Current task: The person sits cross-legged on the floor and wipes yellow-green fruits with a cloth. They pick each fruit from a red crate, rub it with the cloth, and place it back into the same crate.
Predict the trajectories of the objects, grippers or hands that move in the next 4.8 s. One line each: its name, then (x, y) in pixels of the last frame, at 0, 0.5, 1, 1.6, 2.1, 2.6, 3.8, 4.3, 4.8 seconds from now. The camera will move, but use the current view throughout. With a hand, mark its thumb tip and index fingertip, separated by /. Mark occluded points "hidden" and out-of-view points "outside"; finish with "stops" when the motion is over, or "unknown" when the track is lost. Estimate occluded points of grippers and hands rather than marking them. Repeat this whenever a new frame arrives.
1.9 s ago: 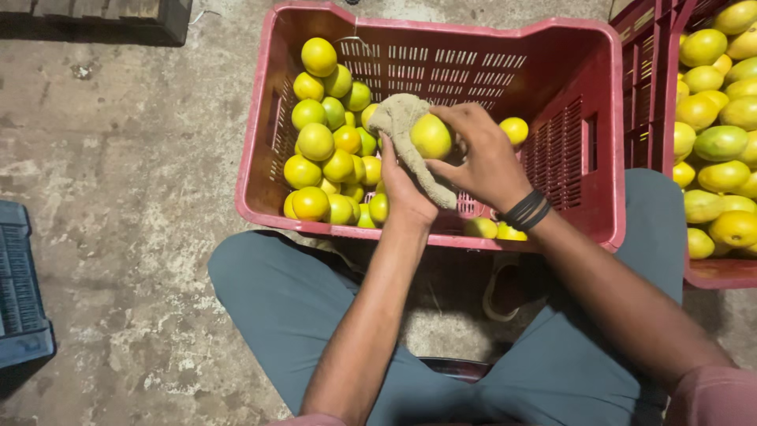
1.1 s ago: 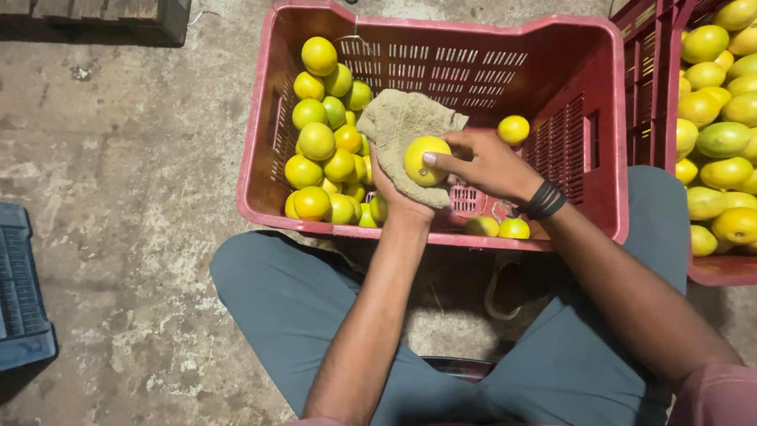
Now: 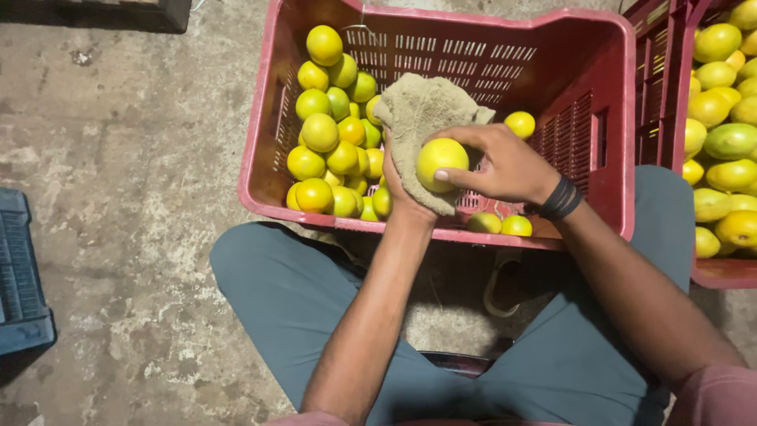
beige cloth: (423, 118) (408, 119) (411, 119) (414, 130) (409, 132) (428, 120) (421, 140) stops
yellow-green fruit: (442, 164) (432, 150) (436, 139) (444, 139) (436, 135) (445, 160) hidden hidden hidden
round yellow fruit: (519, 125) (519, 125) (519, 125) (519, 125) (519, 125) (519, 125) (519, 125) (508, 129) (486, 141)
left hand: (386, 127)/(426, 104) (379, 128)/(422, 103) (389, 117)/(428, 99) (391, 124)/(429, 105) (383, 127)/(419, 105) (393, 119)/(438, 100) (374, 128)/(406, 102) (370, 129)/(402, 102) (370, 132)/(406, 103)
right hand: (439, 179)/(430, 142) (438, 171)/(437, 130) (440, 166)/(447, 110) (445, 165)/(447, 114) (448, 149)/(444, 114) (453, 158)/(440, 130) (725, 53)/outside (515, 143)/(502, 114) (497, 148)/(498, 134)

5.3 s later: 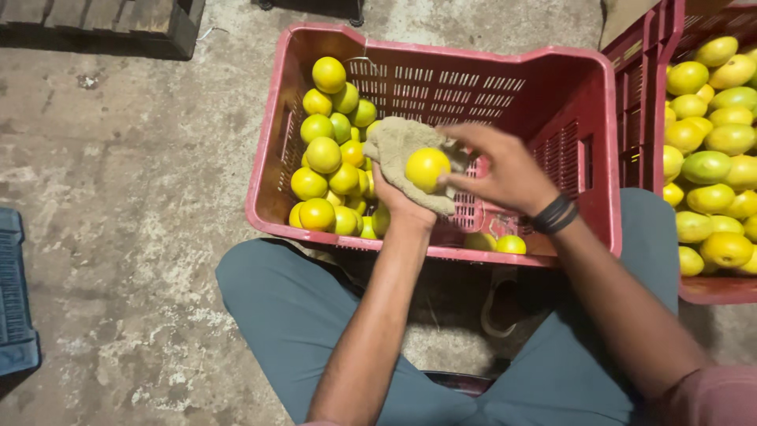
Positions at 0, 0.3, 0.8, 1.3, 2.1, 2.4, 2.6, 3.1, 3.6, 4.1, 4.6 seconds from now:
round yellow fruit: (427, 169) (442, 180) (438, 168) (446, 162) (427, 170) (430, 164) (430, 173) (431, 176) (426, 160) (438, 175) (424, 169)
right hand: (442, 181)/(441, 128) (428, 190)/(420, 157) (425, 183)/(420, 148) (425, 178)/(431, 133) (417, 180)/(426, 145) (423, 162)/(432, 134) (420, 181)/(423, 148) (426, 190)/(424, 147) (430, 185)/(426, 139) (438, 173)/(438, 137) (437, 170)/(439, 131)

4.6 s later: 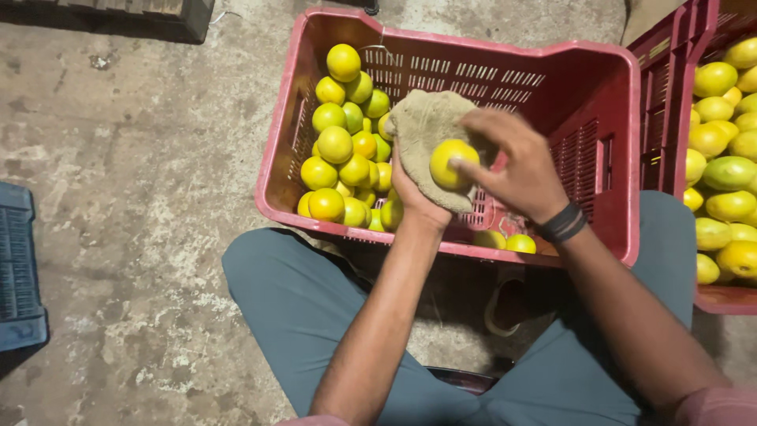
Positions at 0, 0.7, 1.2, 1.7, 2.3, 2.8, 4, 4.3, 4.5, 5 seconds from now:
round yellow fruit: (454, 164) (469, 148) (448, 147) (454, 182) (448, 179) (446, 161) (470, 131) (455, 155) (458, 171) (457, 162)
left hand: (396, 136)/(431, 112) (391, 145)/(431, 117) (397, 134)/(430, 110) (396, 129)/(435, 104) (394, 137)/(429, 112) (393, 131)/(429, 108) (396, 122)/(444, 103) (394, 127)/(433, 109) (393, 133)/(437, 114) (388, 133)/(423, 114)
right hand: (456, 165)/(461, 124) (467, 161)/(472, 121) (452, 168)/(461, 109) (457, 187)/(448, 149) (449, 174)/(439, 144) (444, 179)/(449, 143) (469, 162)/(487, 97) (454, 180)/(452, 128) (458, 184)/(452, 132) (455, 180)/(448, 140)

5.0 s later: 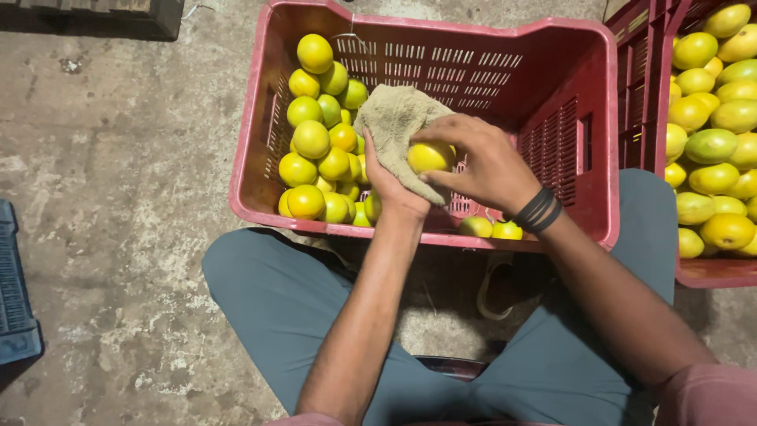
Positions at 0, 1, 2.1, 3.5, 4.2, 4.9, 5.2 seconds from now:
beige cloth: (396, 128) (403, 129) (408, 125) (404, 132) (417, 146) (423, 186) (418, 178)
round yellow fruit: (431, 157) (433, 163) (445, 148) (431, 156) hidden hidden hidden
pale yellow-green fruit: (310, 140) (310, 140) (310, 140) (310, 140) (310, 140) (304, 141) (346, 125)
left hand: (363, 132)/(398, 109) (366, 134)/(402, 109) (377, 123)/(413, 103) (370, 133)/(407, 111) (361, 139)/(393, 110) (370, 159)/(403, 135) (367, 158)/(398, 136)
right hand: (429, 176)/(419, 136) (434, 156)/(451, 167) (444, 171)/(449, 114) (428, 170)/(433, 135) (743, 41)/(678, 56) (313, 156)/(292, 120) (348, 147)/(334, 111)

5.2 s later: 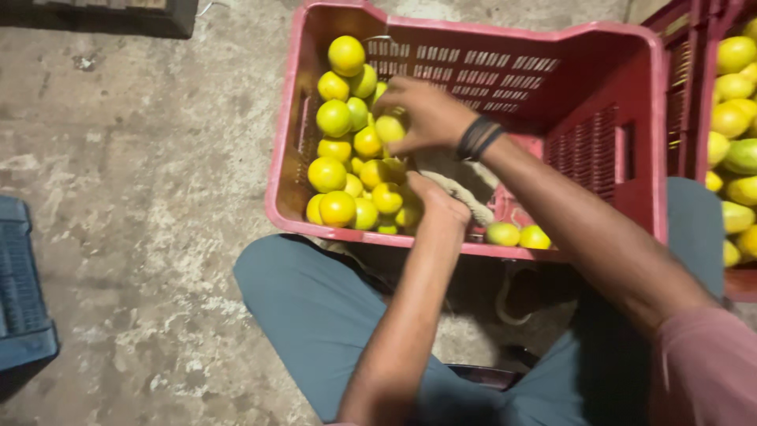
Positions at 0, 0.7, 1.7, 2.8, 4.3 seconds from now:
beige cloth: (455, 183) (472, 141) (449, 140) stops
pale yellow-green fruit: (390, 129) (481, 180) (487, 160) (491, 166) (490, 169)
left hand: (404, 161)/(436, 139) (426, 138)/(466, 121) (418, 139)/(450, 118) (411, 143)/(447, 117) (410, 145)/(444, 119)
right hand: (391, 151)/(378, 115) (485, 157)/(484, 172) (488, 173)/(486, 136) (490, 150)/(496, 131) (483, 189)/(481, 146)

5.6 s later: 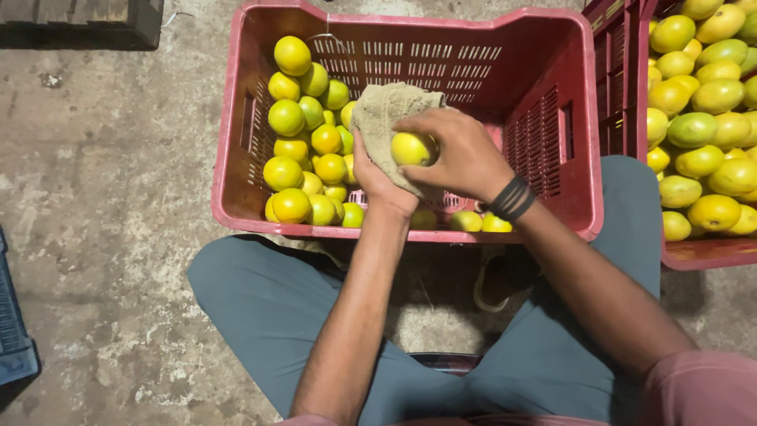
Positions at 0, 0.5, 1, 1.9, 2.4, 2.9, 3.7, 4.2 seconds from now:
beige cloth: (386, 121) (383, 125) (379, 125) (388, 119) (400, 119) stops
pale yellow-green fruit: (412, 149) (411, 145) (407, 137) (402, 155) (400, 178) (409, 160) (413, 169) (415, 168)
left hand: (354, 132)/(389, 108) (352, 131)/(386, 104) (347, 132)/(381, 103) (356, 131)/(392, 110) (368, 132)/(410, 117) (364, 132)/(401, 116) (359, 129)/(401, 107) (348, 126)/(408, 109)
right hand: (407, 168)/(399, 130) (406, 164)/(403, 123) (404, 160)/(408, 112) (412, 137)/(420, 114) (408, 166)/(418, 112) (409, 178)/(404, 138) (416, 151)/(414, 129) (419, 153)/(419, 136)

